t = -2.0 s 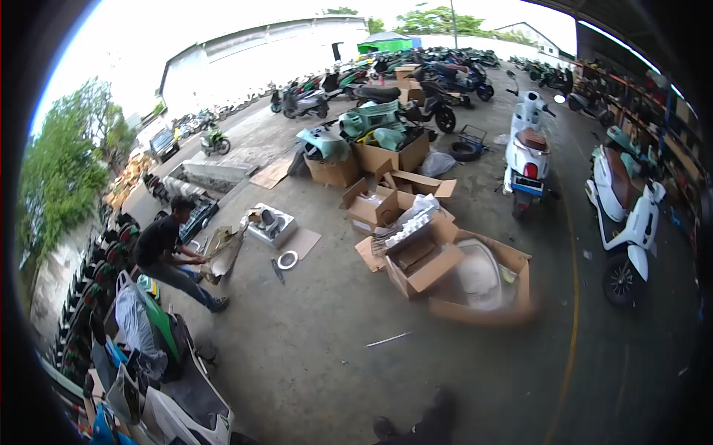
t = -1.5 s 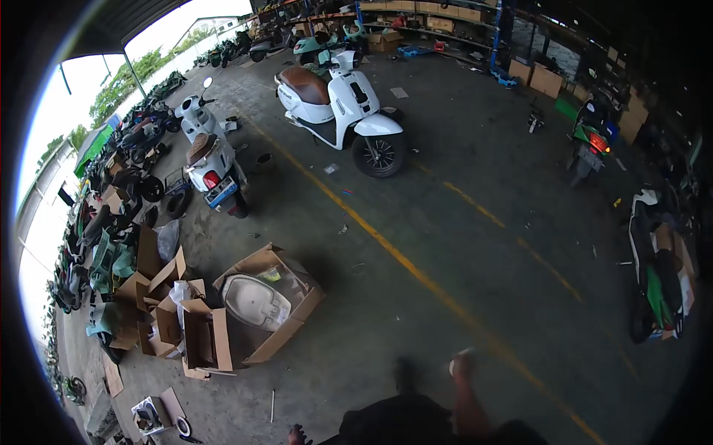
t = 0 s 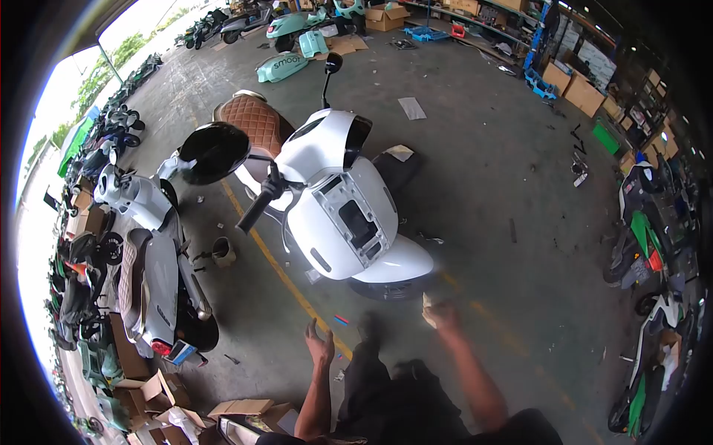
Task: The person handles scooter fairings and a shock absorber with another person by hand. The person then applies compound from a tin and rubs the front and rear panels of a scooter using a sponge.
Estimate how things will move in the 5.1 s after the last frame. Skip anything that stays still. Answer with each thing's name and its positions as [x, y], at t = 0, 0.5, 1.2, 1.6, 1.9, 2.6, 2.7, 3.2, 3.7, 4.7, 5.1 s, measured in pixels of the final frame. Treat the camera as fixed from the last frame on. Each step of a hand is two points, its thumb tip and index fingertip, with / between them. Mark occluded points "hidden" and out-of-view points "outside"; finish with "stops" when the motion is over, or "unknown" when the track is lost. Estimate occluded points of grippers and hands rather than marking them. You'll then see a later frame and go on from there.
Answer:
pale yellow sponge: [428, 309] [371, 193] [369, 193] [364, 190] [367, 199] [376, 192] [362, 167] [384, 194] [360, 159] [369, 171] [381, 197]
left hand: [329, 329]/[313, 317] [301, 203]/[293, 206] [302, 214]/[296, 205] [303, 214]/[295, 204] [304, 213]/[296, 204] [301, 214]/[293, 204] [301, 214]/[293, 204] [298, 209]/[290, 198] unknown
right hand: [425, 308]/[434, 301] [369, 197]/[370, 187] [368, 194]/[368, 188] [364, 194]/[362, 185] [367, 201]/[364, 193] [377, 193]/[375, 187] [371, 178]/[370, 171] [384, 193]/[384, 189] [370, 168]/[368, 163] [372, 182]/[373, 175] [381, 198]/[382, 193]

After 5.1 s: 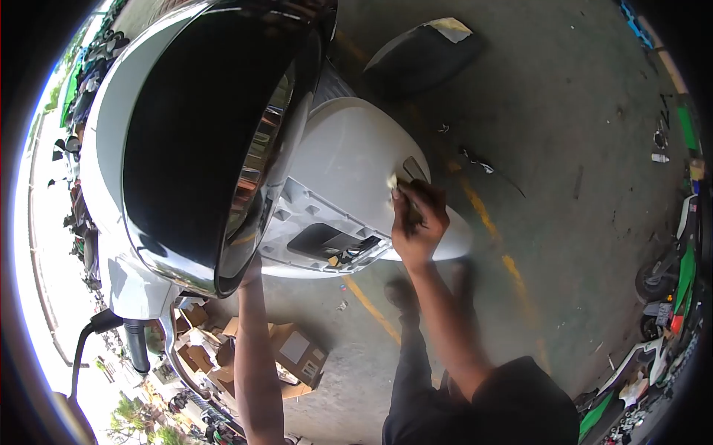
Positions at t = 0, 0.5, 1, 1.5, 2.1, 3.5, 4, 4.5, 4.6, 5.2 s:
pale yellow sponge: [396, 185] [360, 141] [393, 175] [325, 135] [306, 175] [423, 197] [354, 145] [422, 161] [427, 156] [418, 164]
right hand: [397, 183]/[399, 176] [380, 159]/[379, 152] [388, 173]/[387, 167] [348, 152]/[337, 144] [322, 177]/[310, 174] [420, 209]/[426, 207] [362, 164]/[370, 153] [427, 161]/[428, 157] [427, 164]/[426, 160] [420, 161]/[415, 161]

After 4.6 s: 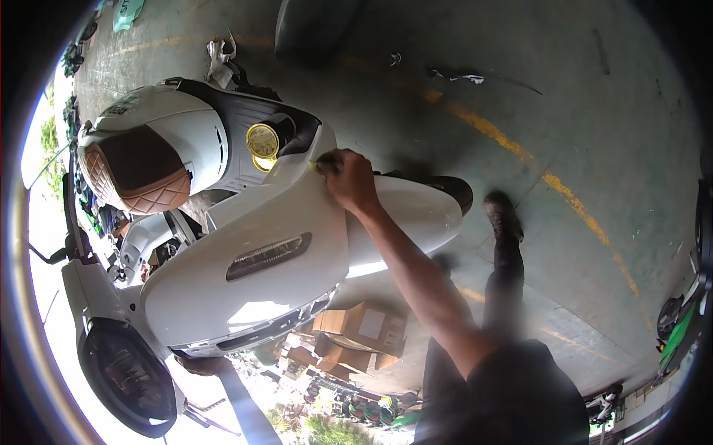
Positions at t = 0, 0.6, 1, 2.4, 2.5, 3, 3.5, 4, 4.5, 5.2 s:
pale yellow sponge: [320, 166] [336, 162] [316, 135] [350, 135] [346, 152] [332, 204] [342, 186] [324, 224] [344, 128] [334, 140]
left hand: [195, 343]/[174, 356] [206, 334]/[182, 352] [212, 343]/[194, 357] [456, 221]/[448, 251] [453, 238]/[440, 266] [447, 257]/[423, 267] [448, 255]/[426, 263] [446, 257]/[425, 269] [448, 257]/[430, 269] [451, 266]/[435, 282]
right hand: [324, 177]/[322, 171] [333, 160]/[334, 158] [303, 141]/[313, 128] [350, 140]/[337, 135] [347, 156]/[335, 152] [333, 203]/[329, 208] [347, 181]/[345, 190] [334, 210]/[335, 224] [344, 131]/[335, 127] [331, 136]/[327, 134]

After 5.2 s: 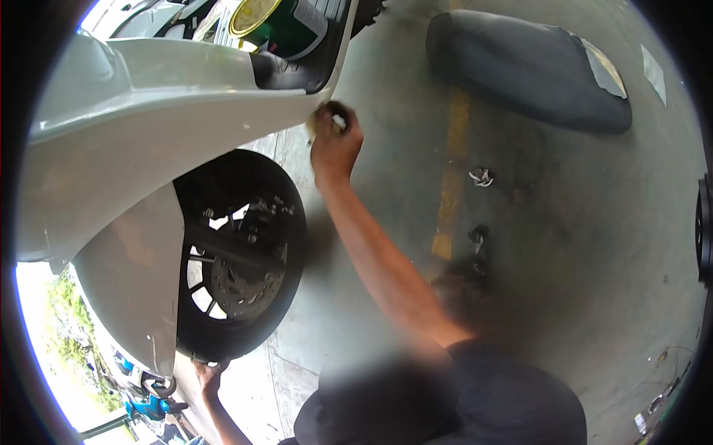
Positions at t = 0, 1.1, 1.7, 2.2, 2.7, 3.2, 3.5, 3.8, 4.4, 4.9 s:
pale yellow sponge: [315, 123] [296, 128] [305, 120] [332, 109] [277, 132] [207, 249] [272, 142] [118, 197] [78, 326] [78, 340]
left hand: [227, 359]/[202, 344] [231, 364]/[205, 348] [232, 369]/[208, 355] [231, 372]/[210, 362] [234, 376]/[214, 367] [230, 366]/[208, 352] [232, 363]/[212, 343] [228, 362]/[205, 338] [230, 358]/[202, 339] [233, 358]/[197, 337]
right hand: [321, 115]/[323, 108] [298, 124]/[300, 107] [311, 121]/[313, 107] [326, 114]/[332, 100] [294, 125]/[295, 97] [234, 238]/[216, 206] [271, 125]/[280, 119] [112, 191]/[118, 164] [74, 318]/[60, 324] [73, 335]/[68, 341]

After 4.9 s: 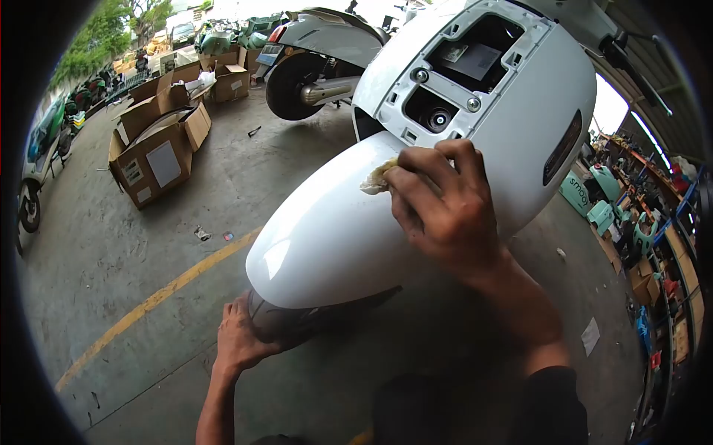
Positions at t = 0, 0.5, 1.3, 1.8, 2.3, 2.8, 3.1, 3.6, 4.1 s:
pale yellow sponge: [382, 177] [433, 178] [243, 87] [253, 68] [301, 120] [334, 136] [360, 124] [355, 137] [358, 120]
left hand: [277, 343]/[246, 293] outside [43, 318]/[55, 348] [174, 79]/[176, 85] [297, 86]/[302, 95] [306, 145]/[321, 158] [315, 140]/[332, 151] [372, 147]/[395, 151] [371, 185]/[408, 190]
right hand: [413, 184]/[407, 170] [437, 155]/[416, 176] [238, 76]/[253, 118] [260, 62]/[262, 81] [305, 117]/[308, 139] [337, 134]/[335, 140] [358, 128]/[354, 121] [361, 137]/[357, 130] [358, 122]/[352, 116]

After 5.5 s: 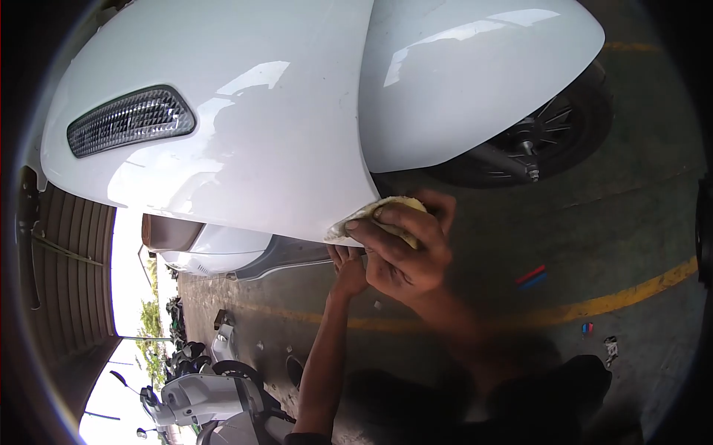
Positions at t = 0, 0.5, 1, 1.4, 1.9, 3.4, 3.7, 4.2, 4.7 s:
pale yellow sponge: [371, 217] [346, 206] [327, 212] [271, 171] [355, 197] [345, 160] [354, 136] [308, 207] [321, 183]
right hand: [362, 227]/[343, 221] [346, 234]/[334, 230] [331, 224]/[308, 219] [302, 213]/[278, 208] [359, 174]/[367, 158] [350, 140]/[360, 117] [355, 119]/[364, 92] [319, 188]/[311, 169] [321, 204]/[279, 191]

